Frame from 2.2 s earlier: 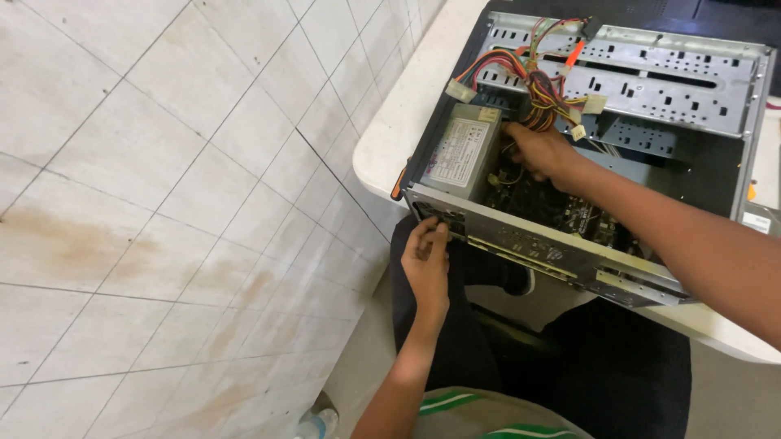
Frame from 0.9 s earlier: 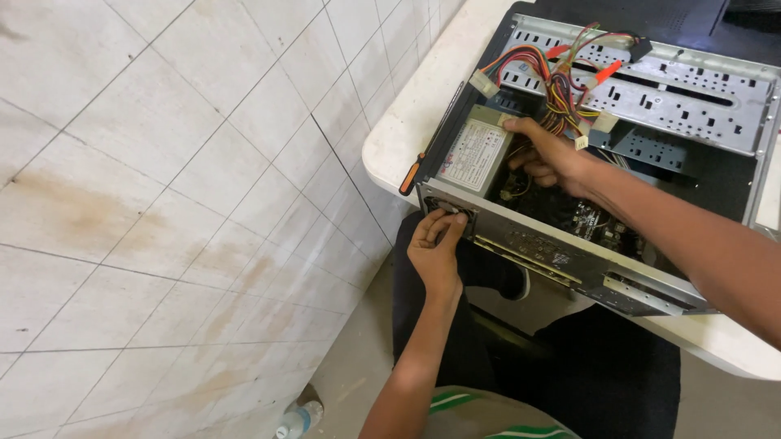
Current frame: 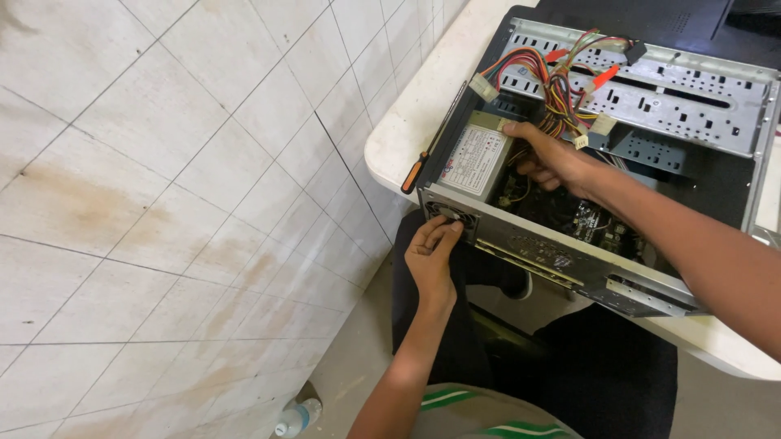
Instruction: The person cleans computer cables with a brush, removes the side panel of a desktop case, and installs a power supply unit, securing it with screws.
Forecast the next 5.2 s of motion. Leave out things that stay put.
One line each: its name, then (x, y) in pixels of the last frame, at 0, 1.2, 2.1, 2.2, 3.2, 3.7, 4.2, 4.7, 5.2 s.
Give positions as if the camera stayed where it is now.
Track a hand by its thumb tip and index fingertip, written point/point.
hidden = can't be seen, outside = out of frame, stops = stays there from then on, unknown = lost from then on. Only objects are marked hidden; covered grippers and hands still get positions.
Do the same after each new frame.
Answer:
grey power supply unit with cables: (478, 159) (482, 160) (482, 161) (482, 161) (482, 161) (482, 161) (480, 173) stops
left hand: (463, 221)/(446, 214) (462, 229)/(449, 219) (468, 242)/(450, 223) (468, 245)/(447, 223) (465, 246)/(438, 223) (436, 207)/(430, 195) (543, 151)/(529, 130) (547, 125)/(537, 105) (509, 148)/(507, 123)
right hand: (503, 119)/(519, 154) (505, 120)/(534, 157) (615, 175)/(588, 185) (731, 191)/(688, 201) (717, 349)/(694, 341) (560, 393)/(564, 398) (547, 380)/(536, 396) (540, 372)/(524, 381) (503, 283)/(486, 265)

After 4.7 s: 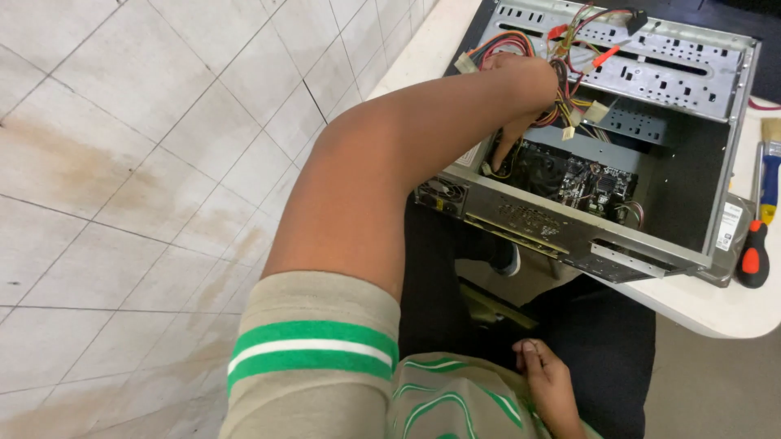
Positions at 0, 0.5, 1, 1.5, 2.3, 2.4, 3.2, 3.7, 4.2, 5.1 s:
grey power supply unit with cables: (471, 155) (472, 151) (473, 144) stops
open desktop computer case: (593, 141) (593, 141) (579, 138) (566, 145) (565, 142) (566, 142) (564, 138) (569, 140) (565, 137) (558, 137)
left hand: (535, 101)/(526, 82) (498, 124)/(496, 100) (530, 102)/(531, 75) (500, 157)/(510, 122) (512, 145)/(486, 103) (514, 135)/(481, 102) (492, 160)/(497, 111) (522, 155)/(512, 109) (498, 144)/(490, 134) (494, 145)/(488, 129)
right hand: (528, 343)/(513, 353) (493, 254)/(477, 237) (485, 240)/(472, 227) (474, 242)/(470, 225) (476, 241)/(471, 226) (475, 241)/(472, 226) (475, 237)/(472, 225) (476, 234)/(472, 223) (472, 233)/(471, 222) (472, 237)/(467, 228)

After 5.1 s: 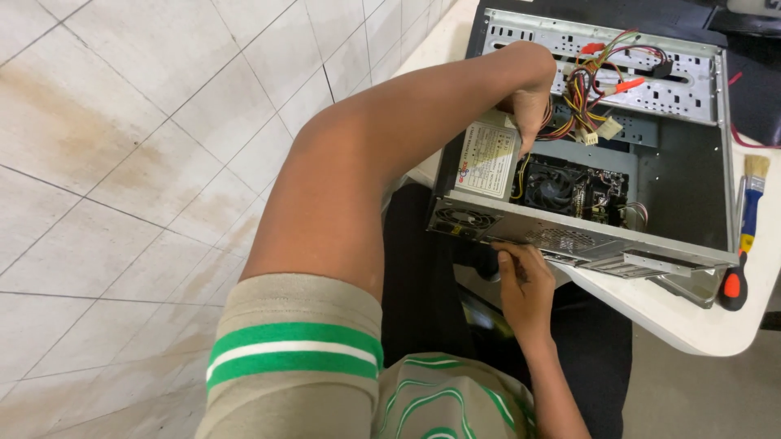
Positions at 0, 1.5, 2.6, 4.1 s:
left hand: (523, 160)/(501, 141) (531, 172)/(525, 133) (531, 167)/(527, 130) (533, 156)/(524, 145)
right hand: (503, 254)/(493, 245) (466, 230)/(456, 219) (458, 211)/(463, 210) (459, 213)/(464, 219)

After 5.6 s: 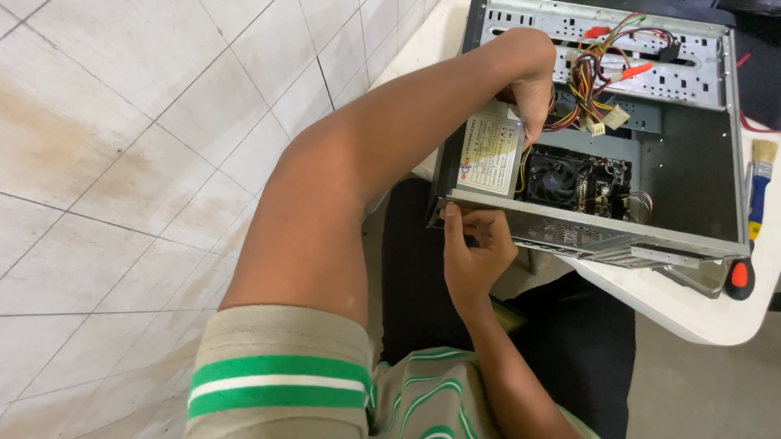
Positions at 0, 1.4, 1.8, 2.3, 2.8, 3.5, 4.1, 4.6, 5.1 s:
long screwdriver with red and black handle: (740, 272) (739, 244) (775, 260) (522, 356) (473, 344) (472, 338) (466, 346) (455, 346) (448, 344)
left hand: (527, 149)/(504, 141) (541, 146)/(507, 119) (529, 147)/(520, 124) (529, 149)/(525, 117) (525, 150)/(521, 120) (520, 149)/(494, 143) stops
right hand: (453, 208)/(459, 222) (750, 252)/(763, 255) (769, 283)/(773, 285) (531, 369)/(515, 356) (473, 352)/(471, 312) (471, 344)/(468, 307) (478, 342)/(447, 342) (471, 341)/(436, 350) (464, 347)/(421, 349)

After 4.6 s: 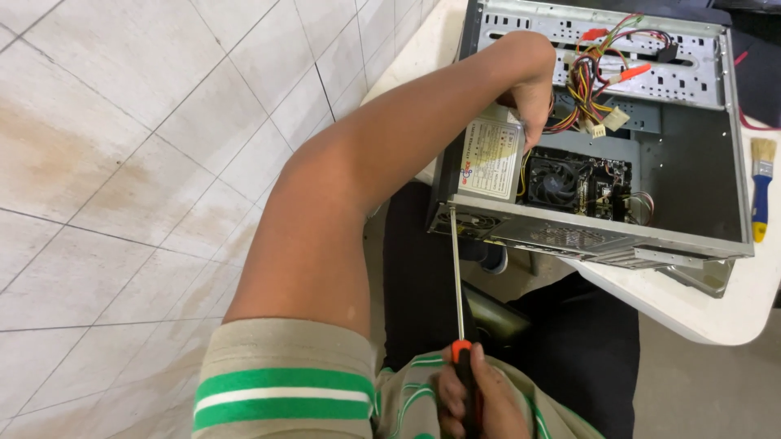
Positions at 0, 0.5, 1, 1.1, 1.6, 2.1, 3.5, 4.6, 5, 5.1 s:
grey power supply unit with cables: (492, 155) (490, 154) (488, 171) (487, 174) (496, 181) stops
left hand: (527, 153)/(505, 143) (525, 152)/(499, 145) (548, 137)/(509, 132) (552, 135)/(511, 131) (535, 119)/(512, 126) (516, 120)/(509, 142) (523, 116)/(505, 139) stops

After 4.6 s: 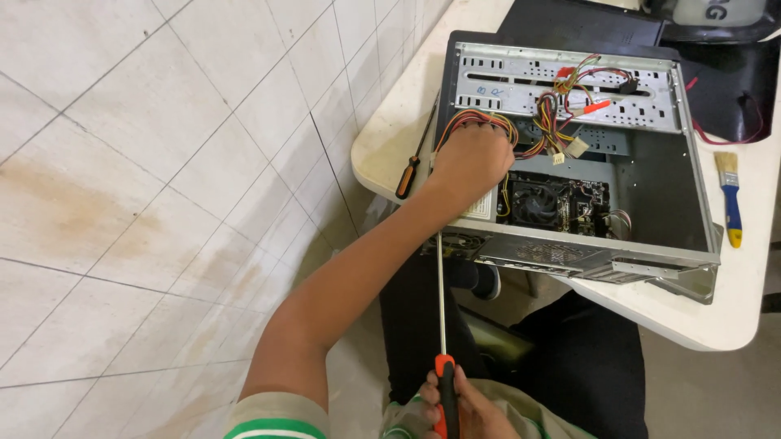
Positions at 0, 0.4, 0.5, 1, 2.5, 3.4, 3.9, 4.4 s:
long screwdriver with red and black handle: (444, 362) (455, 360) (455, 361) (453, 358) (459, 360) (462, 361) (453, 363) (455, 360)
right hand: (459, 365)/(434, 380) (460, 370)/(437, 368) (464, 365)/(436, 369) (468, 358)/(437, 361) (457, 372)/(442, 352) (453, 386)/(457, 351) (449, 380)/(446, 344) (453, 374)/(446, 334)

